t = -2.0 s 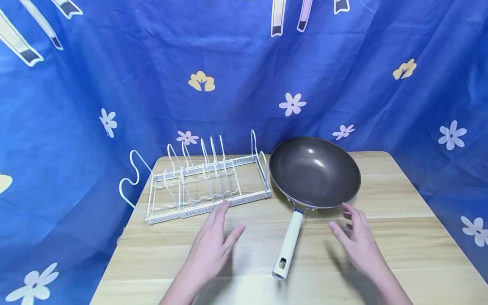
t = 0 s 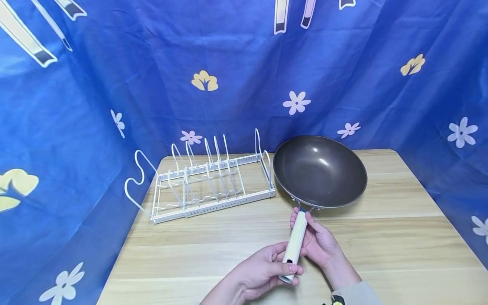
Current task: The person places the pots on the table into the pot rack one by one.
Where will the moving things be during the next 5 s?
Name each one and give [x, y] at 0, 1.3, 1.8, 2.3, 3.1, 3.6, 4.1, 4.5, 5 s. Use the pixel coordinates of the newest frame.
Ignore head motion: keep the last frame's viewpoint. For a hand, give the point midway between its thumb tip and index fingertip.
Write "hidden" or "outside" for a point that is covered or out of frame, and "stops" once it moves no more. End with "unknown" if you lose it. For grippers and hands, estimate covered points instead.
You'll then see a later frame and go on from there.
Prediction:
white wok with dark interior: [320, 172] [342, 168] [349, 163] [344, 157] [345, 147] [342, 146] [343, 138] [342, 127] [334, 115]
left hand: [289, 260] [297, 269] [300, 272] [297, 278] [288, 284] [288, 288] [280, 281] stops
right hand: [289, 212] [302, 213] [308, 212] [302, 212] [293, 214] [292, 215] [287, 213] [283, 212] [279, 209]

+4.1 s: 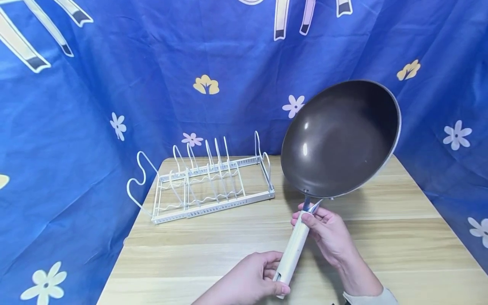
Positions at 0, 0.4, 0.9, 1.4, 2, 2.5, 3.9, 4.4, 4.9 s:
white wok with dark interior: [341, 140] [339, 130] [332, 117] [319, 108] [289, 107] [272, 117] [247, 146] [246, 151] [246, 151]
left hand: [279, 279] [277, 275] [278, 278] [275, 272] [266, 270] [266, 283] [251, 285] [250, 285] [246, 286]
right hand: [287, 213] [282, 212] [279, 209] [270, 209] [259, 211] [251, 218] [235, 221] stops

